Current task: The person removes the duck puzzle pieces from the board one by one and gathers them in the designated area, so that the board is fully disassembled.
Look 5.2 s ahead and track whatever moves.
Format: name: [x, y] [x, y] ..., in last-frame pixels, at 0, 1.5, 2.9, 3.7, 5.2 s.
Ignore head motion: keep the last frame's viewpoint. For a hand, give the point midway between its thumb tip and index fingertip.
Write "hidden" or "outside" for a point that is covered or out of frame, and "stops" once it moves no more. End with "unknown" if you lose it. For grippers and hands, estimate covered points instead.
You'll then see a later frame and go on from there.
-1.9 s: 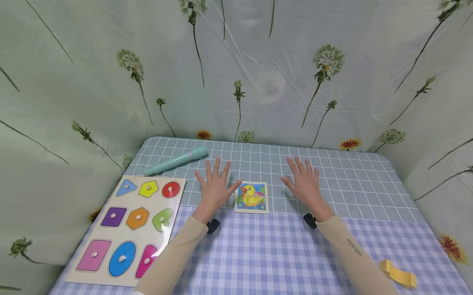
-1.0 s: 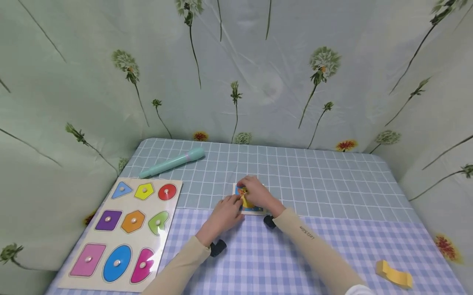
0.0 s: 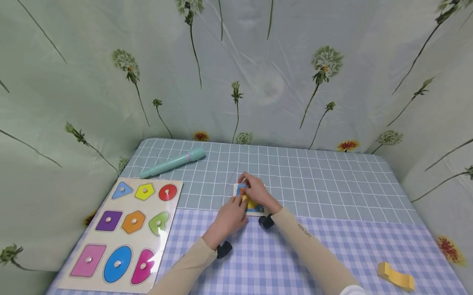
blue puzzle piece with duck beak: [242, 189] [273, 188] stops
puzzle piece with duck head: [250, 191] [250, 191] [271, 181] [283, 187] hidden
blue sky corner puzzle piece: [259, 191] [259, 191] [259, 191] [259, 191] [279, 182]
left hand: [244, 210] [250, 210] stops
right hand: [239, 186] [274, 186] [271, 178] [283, 184] [278, 182]

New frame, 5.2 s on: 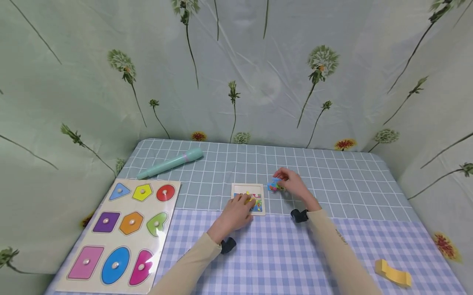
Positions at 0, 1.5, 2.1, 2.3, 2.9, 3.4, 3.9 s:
blue sky corner puzzle piece: [276, 181] [295, 188] stops
puzzle piece with duck tail: [258, 198] [258, 198] [257, 197] [256, 197] [291, 197] [294, 199] hidden
right hand: [275, 181] [265, 190] [255, 197] [255, 197] [291, 195] [297, 197] [278, 194]

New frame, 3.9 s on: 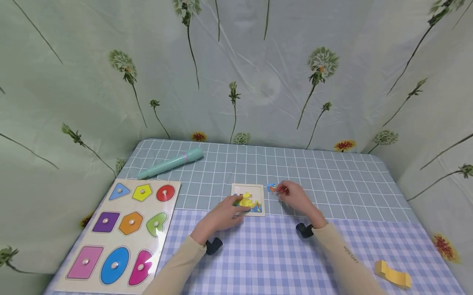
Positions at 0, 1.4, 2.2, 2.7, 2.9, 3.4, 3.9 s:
yellow duck body puzzle piece: [248, 198] [283, 199] stops
puzzle piece with duck chest: [239, 197] [239, 197] [239, 197] [239, 197] [240, 197] [244, 196] [271, 198]
right hand: [278, 195] [283, 193] [278, 195] [242, 196] [239, 197] [241, 194] [272, 195]

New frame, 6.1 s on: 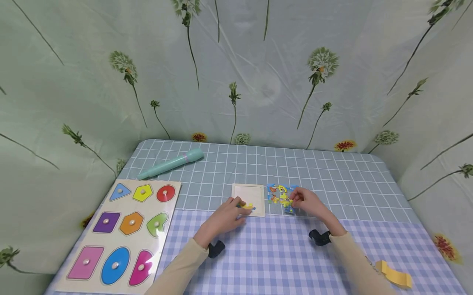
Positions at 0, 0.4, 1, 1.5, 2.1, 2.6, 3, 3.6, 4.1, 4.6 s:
blue water corner puzzle piece: [289, 210] [297, 212] [298, 214] [299, 215] [299, 215] [299, 215] [299, 215] [299, 215] [299, 215] hidden
puzzle piece with duck belly and water: [248, 207] [248, 207] [248, 207] [247, 207] [260, 206] [283, 211] [284, 212] [285, 212] [286, 212] hidden
green and blue corner puzzle piece: [238, 206] [238, 206] [238, 206] [238, 206] [238, 206] [238, 206] [238, 206] [238, 206] [238, 206] [265, 205]
left hand: [246, 217] [246, 216] [238, 215] [236, 217] [236, 217] [236, 216] [236, 216] [231, 220] stops
right hand: [290, 204] [299, 209] [285, 205] [249, 207] [262, 205] [285, 211] [285, 211] [247, 205] [239, 204] [265, 200]

